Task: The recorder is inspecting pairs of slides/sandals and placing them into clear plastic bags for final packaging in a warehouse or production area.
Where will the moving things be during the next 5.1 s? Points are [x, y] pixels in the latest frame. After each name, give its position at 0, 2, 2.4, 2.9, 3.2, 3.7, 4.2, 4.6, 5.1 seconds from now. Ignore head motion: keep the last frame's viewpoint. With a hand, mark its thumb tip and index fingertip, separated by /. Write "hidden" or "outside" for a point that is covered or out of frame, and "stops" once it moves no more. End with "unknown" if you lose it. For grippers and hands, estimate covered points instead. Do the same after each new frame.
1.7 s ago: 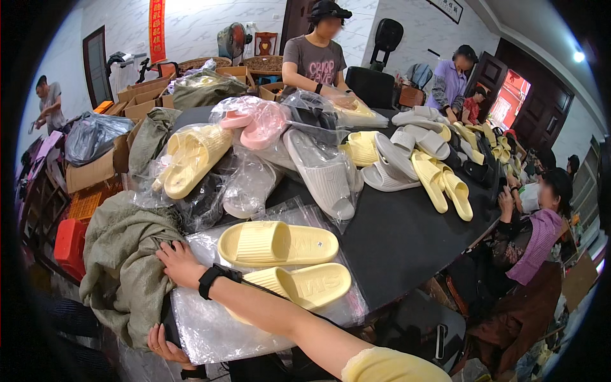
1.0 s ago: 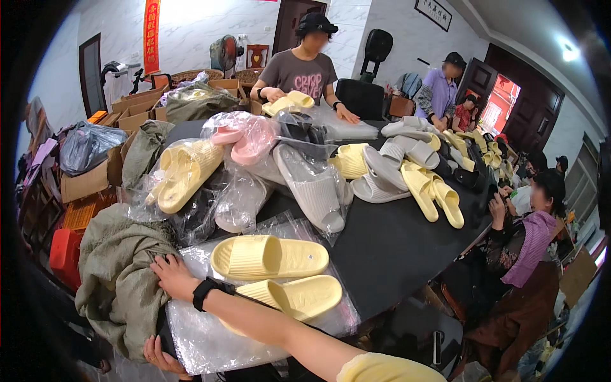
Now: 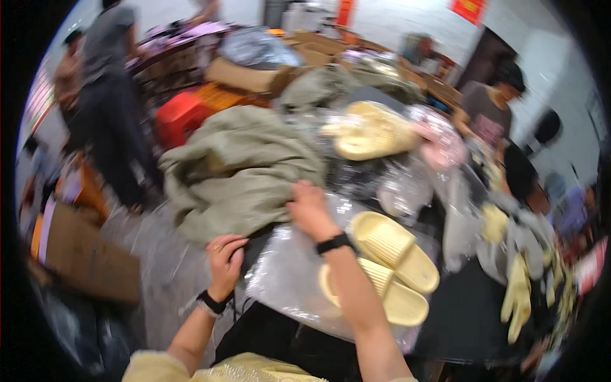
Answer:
green woven sack: [243, 172] [248, 177] [252, 173] [239, 177] [249, 172] [242, 160] [259, 164] [237, 181] [229, 175]
bunch of bagged yellow and white slides: hidden [228, 216] [217, 188] [163, 155] [275, 17] [437, 124] [444, 145] stops
left hand: [239, 253]/[244, 245] [224, 174]/[228, 175] [223, 178]/[225, 180] [153, 141]/[158, 134] outside [418, 150]/[415, 158] [356, 249]/[364, 240] [266, 273]/[256, 244] [241, 215]/[243, 211]
right hand: [289, 206]/[294, 189] [296, 215]/[300, 192] [302, 216]/[306, 193] [291, 208]/[295, 186] [283, 206]/[289, 186] [269, 197]/[273, 182] [297, 209]/[303, 186] [291, 208]/[297, 185] [299, 207]/[303, 185]

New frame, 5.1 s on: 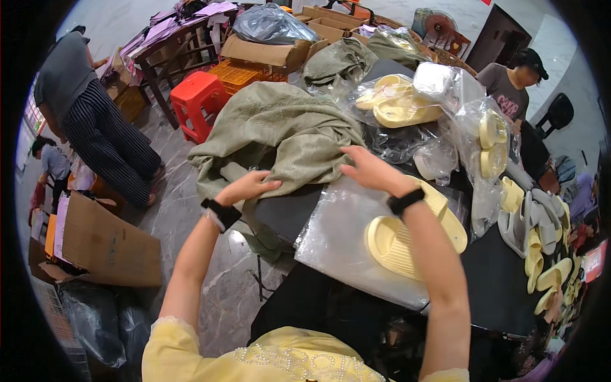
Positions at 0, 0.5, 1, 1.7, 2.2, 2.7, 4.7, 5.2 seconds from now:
green woven sack: [272, 141] [261, 133] [273, 138] stops
pair of yellow slides: [415, 234] [415, 234] [415, 234] [435, 258] [509, 280] [513, 273] stops
stack of clear plastic bags: [368, 239] [368, 239] [368, 239] [368, 239] [368, 239] [385, 234] [396, 246] [394, 244]
left hand: [283, 181]/[282, 178] [292, 167]/[296, 163] [281, 205]/[280, 179] [340, 249]/[326, 215] [341, 248]/[330, 214] [341, 247]/[331, 214] [338, 246]/[341, 218] [371, 270]/[375, 247]
right hand: [344, 170]/[345, 150] [424, 309]/[423, 286] [459, 281]/[464, 268] [432, 256]/[432, 250] [511, 285]/[513, 277] [446, 297]/[456, 281] [426, 312]/[447, 290] [426, 314]/[433, 295]

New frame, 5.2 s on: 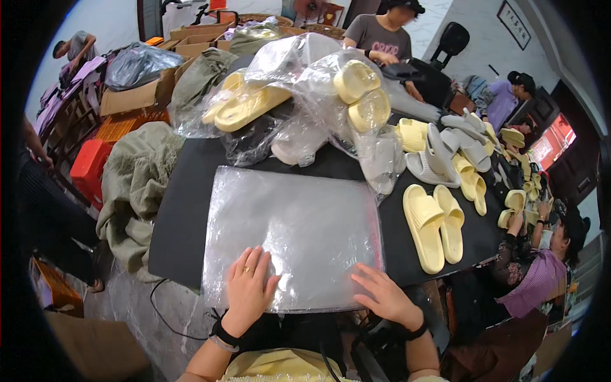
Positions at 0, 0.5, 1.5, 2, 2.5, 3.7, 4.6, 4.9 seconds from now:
pair of light grey slides: [380, 160] [381, 159] [320, 252] [327, 253] [324, 254] [300, 234] [293, 242] [296, 244]
clear plastic slide bag: [382, 163] [382, 160] [322, 253] [331, 251] [330, 252] [303, 237] [300, 241] [304, 243]
left hand: [276, 278]/[268, 255] [279, 276]/[269, 253] [277, 279]/[267, 261] [279, 284]/[268, 260] [223, 240]/[221, 219] [227, 288]/[219, 293] [212, 283]/[207, 279] [231, 269]/[215, 243]
right hand: [358, 297]/[357, 275] [372, 188]/[385, 181] [375, 202]/[373, 191] [376, 211]/[374, 222] [421, 181]/[406, 172] [394, 242]/[389, 247] [393, 264]/[390, 269] [393, 225]/[396, 208]

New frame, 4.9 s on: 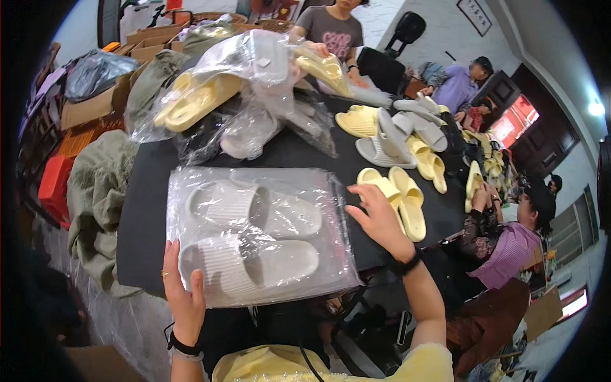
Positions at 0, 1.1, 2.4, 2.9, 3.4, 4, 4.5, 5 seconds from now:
pair of light grey slides: [251, 237] [249, 233] [249, 233] [240, 231] [274, 217] [372, 181] [232, 277] [298, 224]
clear plastic slide bag: [260, 235] [264, 233] [231, 234] [211, 240] [189, 242] [215, 237] [248, 231] [248, 231]
left hand: [194, 271]/[175, 246] [220, 270]/[190, 242] [226, 269]/[195, 240] [229, 268]/[197, 239] [235, 269]/[195, 238] [248, 271]/[212, 236] [236, 280]/[206, 247] [238, 273]/[203, 243]
right hand: [349, 209]/[350, 192] [324, 195]/[331, 195] [362, 240]/[349, 244] [284, 238]/[270, 214] [303, 225]/[305, 216] [407, 193]/[404, 187] [235, 286]/[236, 272] [300, 223]/[310, 218]

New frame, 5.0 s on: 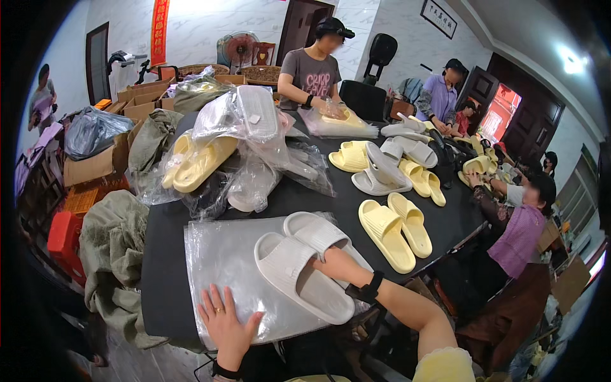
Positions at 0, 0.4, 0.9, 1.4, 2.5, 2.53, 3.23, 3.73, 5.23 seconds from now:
pair of light grey slides: [310, 263] [311, 263] [310, 263] [310, 263] [310, 263] [310, 263] [310, 264] [311, 264] [312, 242]

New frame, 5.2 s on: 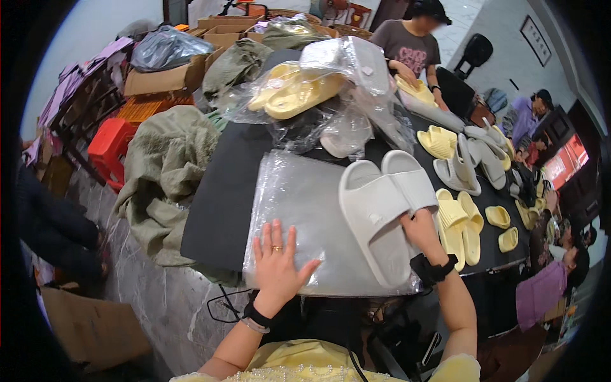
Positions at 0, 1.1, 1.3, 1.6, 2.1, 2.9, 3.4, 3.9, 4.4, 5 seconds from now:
pair of light grey slides: [390, 210] [388, 213] [407, 221] [349, 258] [417, 232] [427, 221] [321, 255] [303, 199] [382, 216] [431, 205]
right hand: [398, 214]/[400, 208] [397, 211]/[400, 211] [415, 217]/[419, 220] [362, 264]/[356, 255] [424, 229]/[429, 225] [434, 219]/[440, 221] [345, 253]/[333, 243] [317, 196]/[318, 190] [391, 220]/[396, 214] [397, 231]/[383, 223]

